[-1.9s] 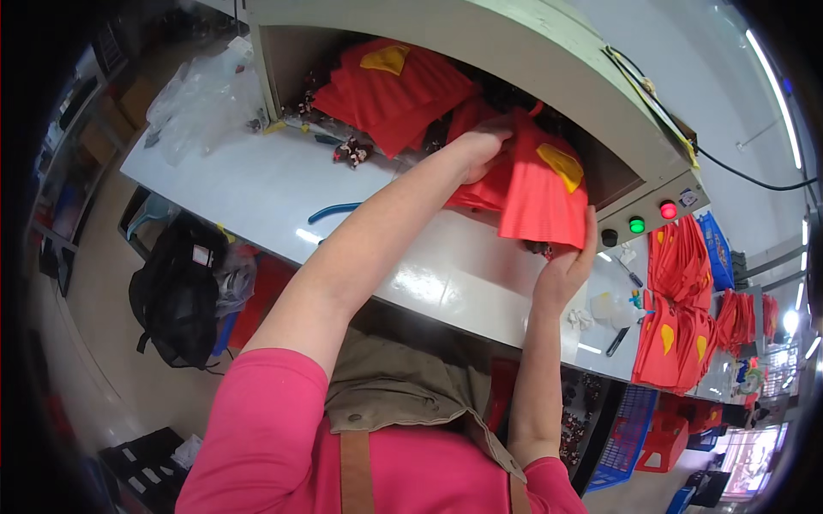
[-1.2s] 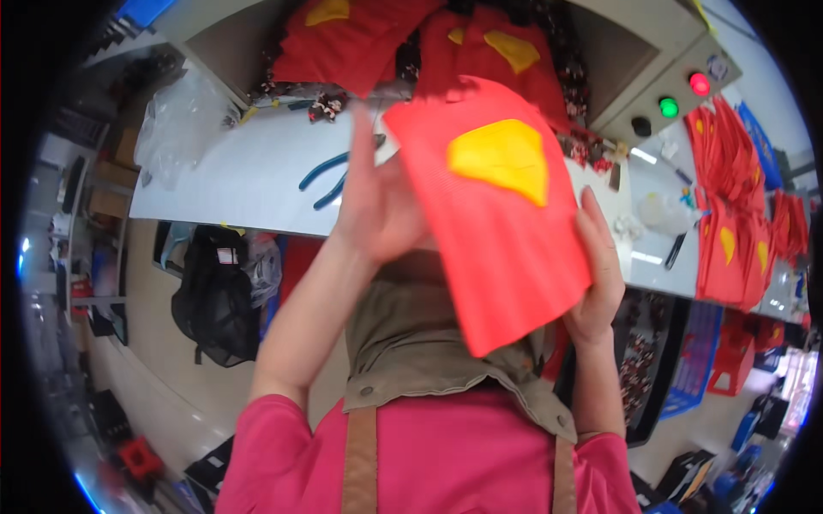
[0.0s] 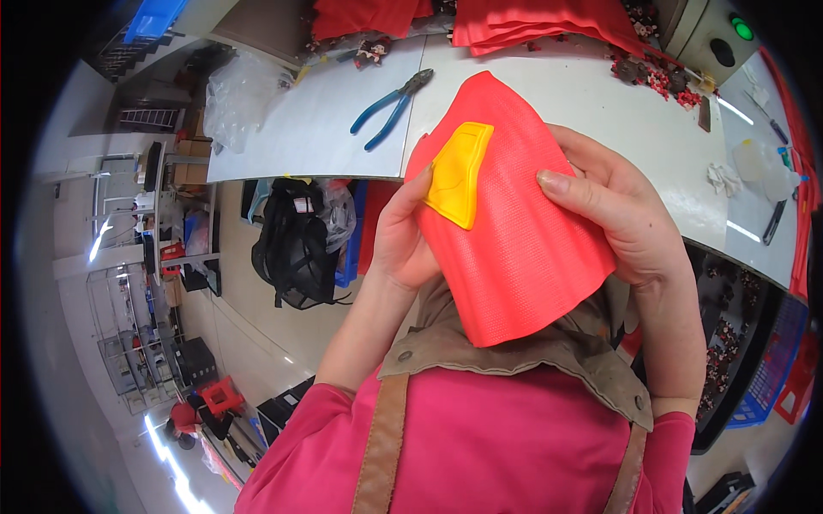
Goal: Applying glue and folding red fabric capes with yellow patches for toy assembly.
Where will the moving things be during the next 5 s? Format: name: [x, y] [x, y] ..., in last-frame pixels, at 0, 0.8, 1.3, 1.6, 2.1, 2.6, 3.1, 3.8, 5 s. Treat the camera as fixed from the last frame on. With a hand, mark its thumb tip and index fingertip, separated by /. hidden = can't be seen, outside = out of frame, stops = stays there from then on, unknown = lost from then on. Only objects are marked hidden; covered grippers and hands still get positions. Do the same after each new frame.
red cape with yellow patch: [504, 212] [488, 208] [501, 197] [552, 210] [575, 301] [575, 320] [581, 310] [586, 288] [604, 288]
white glue bottle with blue tip: [775, 179] [775, 179] [775, 179] [775, 179] [775, 179] [775, 179] [775, 179] [794, 251] [673, 274]
left hand: [411, 174]/[460, 150] [426, 205]/[444, 147] [445, 205]/[459, 148] [417, 225]/[354, 158] [539, 293]/[564, 213] [505, 325]/[535, 244] [518, 330]/[547, 268] [550, 302]/[574, 250] [570, 293]/[590, 243]
right hand: [547, 176]/[511, 138] [524, 180]/[499, 188] [542, 173]/[518, 181] [589, 220]/[581, 219] [582, 285]/[575, 283] [607, 279]/[611, 262] [787, 272]/[797, 265] [793, 248]/[788, 222] [658, 309]/[679, 261]

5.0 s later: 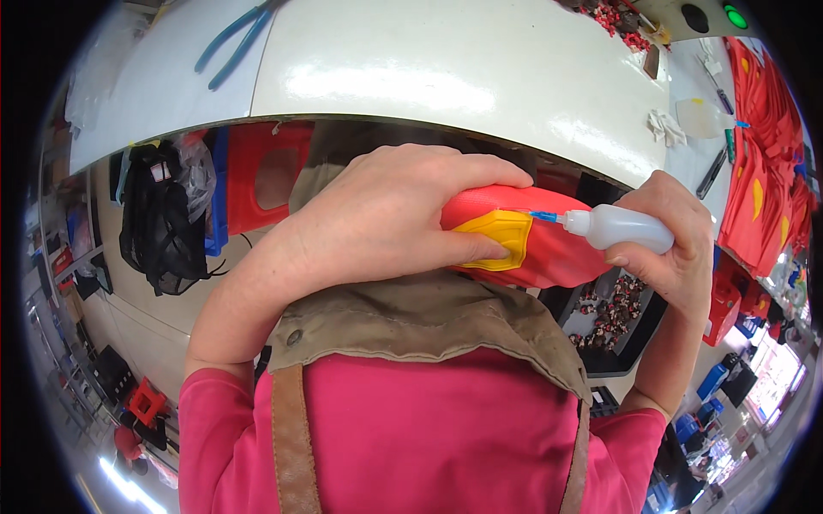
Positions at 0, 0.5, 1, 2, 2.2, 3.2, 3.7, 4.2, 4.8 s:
red cape with yellow patch: [527, 238] hidden hidden [521, 235] [519, 233] [525, 215] [507, 233] [502, 213] [470, 212]
white glue bottle with blue tip: [620, 229] [618, 230] [618, 229] [625, 231] [624, 233] [661, 228] [736, 180] [714, 142] [714, 142]
right hand: [596, 264]/[621, 211] [593, 265]/[620, 213] [592, 264]/[620, 211] [599, 263]/[627, 217] [598, 270]/[628, 216] [642, 257]/[660, 215] [725, 173]/[730, 169] [584, 209]/[634, 147] [500, 227]/[517, 182]

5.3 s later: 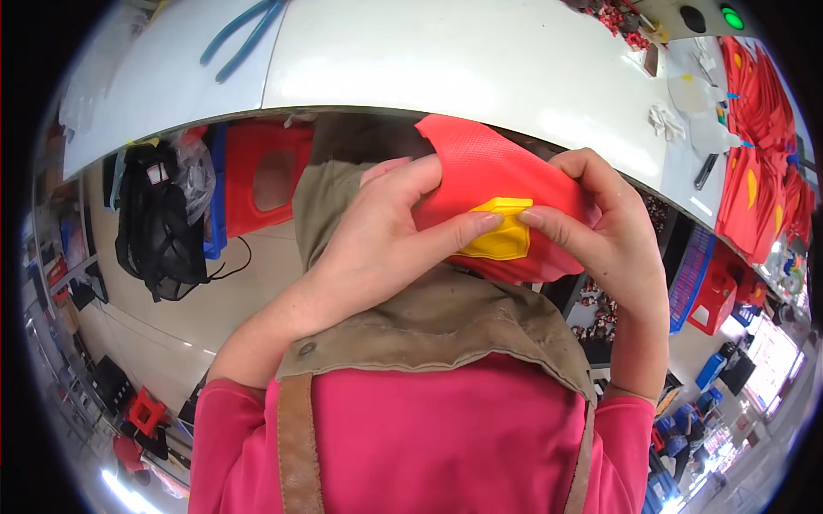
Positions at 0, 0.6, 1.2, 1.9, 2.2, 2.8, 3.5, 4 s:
red cape with yellow patch: [499, 199] [502, 192] [502, 191] [503, 193] [499, 197] [585, 279] [572, 258] [571, 163]
left hand: [490, 216]/[480, 188] [498, 211]/[495, 176] [491, 219]/[491, 174] [495, 219]/[494, 173] [497, 272]/[515, 242] [497, 368]/[493, 382] [494, 323]/[501, 348] [552, 220]/[559, 104]
right hand: [527, 216]/[545, 183] [531, 210]/[547, 186] [529, 218]/[547, 193] [526, 224]/[547, 194] [590, 280]/[637, 258] [631, 409]/[657, 363] [626, 319]/[652, 329] [621, 214]/[662, 165]

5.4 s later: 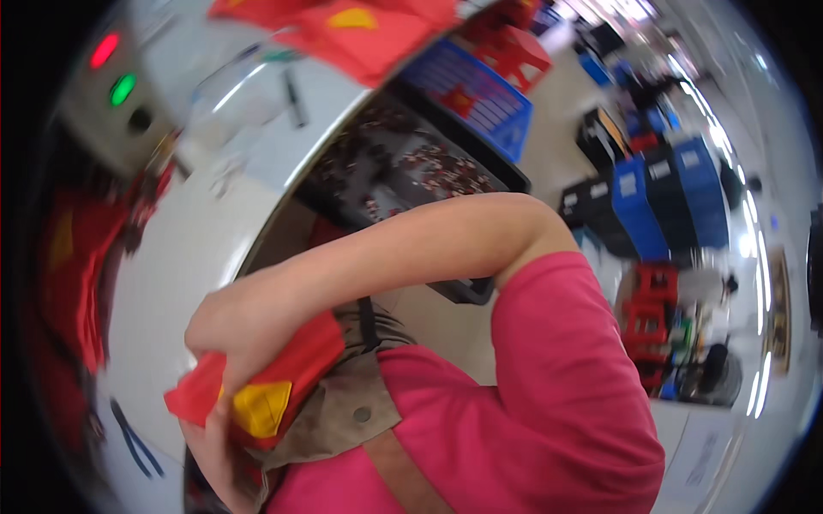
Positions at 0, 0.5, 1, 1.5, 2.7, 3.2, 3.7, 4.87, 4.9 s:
red cape with yellow patch: [267, 379] [286, 352] [272, 359] [202, 362] [187, 405] [184, 390] stops
glue bottle with yellow label: [206, 132] [206, 132] [206, 132] [206, 132] [211, 131] [195, 280] [190, 298] [196, 267] [189, 248]
left hand: [218, 395]/[200, 367] [225, 363]/[217, 329] [224, 366]/[213, 335] [175, 393]/[161, 369] [188, 413]/[177, 394] [190, 402]/[181, 383] [193, 401]/[180, 376] stops
right hand: [233, 395]/[222, 356] [254, 368]/[243, 324] [245, 368]/[227, 313] [323, 133]/[319, 121] [211, 125]/[220, 102] [243, 304]/[196, 255] [239, 309]/[186, 278] [255, 295]/[196, 260] [251, 285]/[197, 238]

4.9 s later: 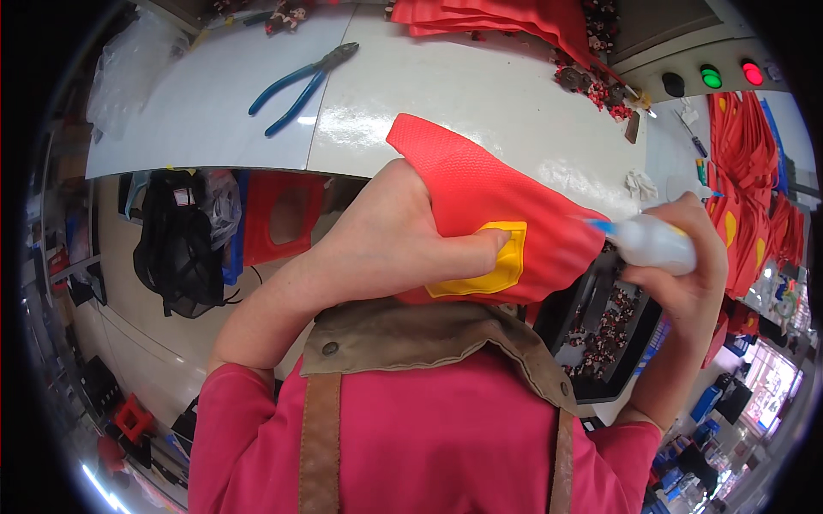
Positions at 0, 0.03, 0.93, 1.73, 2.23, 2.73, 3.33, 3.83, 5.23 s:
red cape with yellow patch: [495, 216] [497, 215] [479, 210] [485, 218] [486, 223] stops
glue bottle with yellow label: [649, 243] [670, 243] [669, 144] [662, 146] stops
left hand: [496, 237]/[504, 199] [498, 237]/[507, 200] [470, 225]/[476, 181] [488, 249]/[493, 208] [490, 257]/[501, 205] [490, 267]/[495, 212] stops
right hand: [605, 280]/[635, 222] [621, 282]/[651, 221] [659, 135]/[672, 142] [530, 238]/[537, 210] [531, 246]/[532, 223] [528, 257]/[533, 230] unknown

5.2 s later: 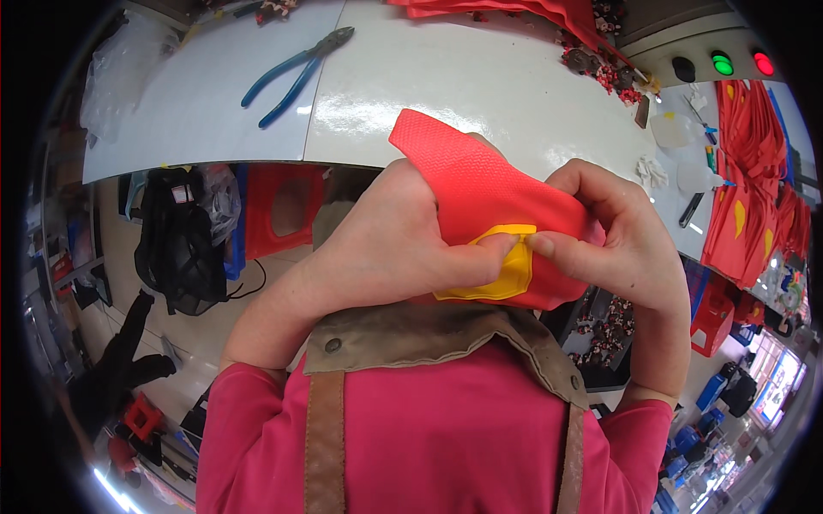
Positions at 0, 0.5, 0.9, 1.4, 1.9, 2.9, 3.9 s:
red cape with yellow patch: [499, 213] [499, 213] [499, 215] [494, 226] [507, 234] [507, 223] [518, 218]

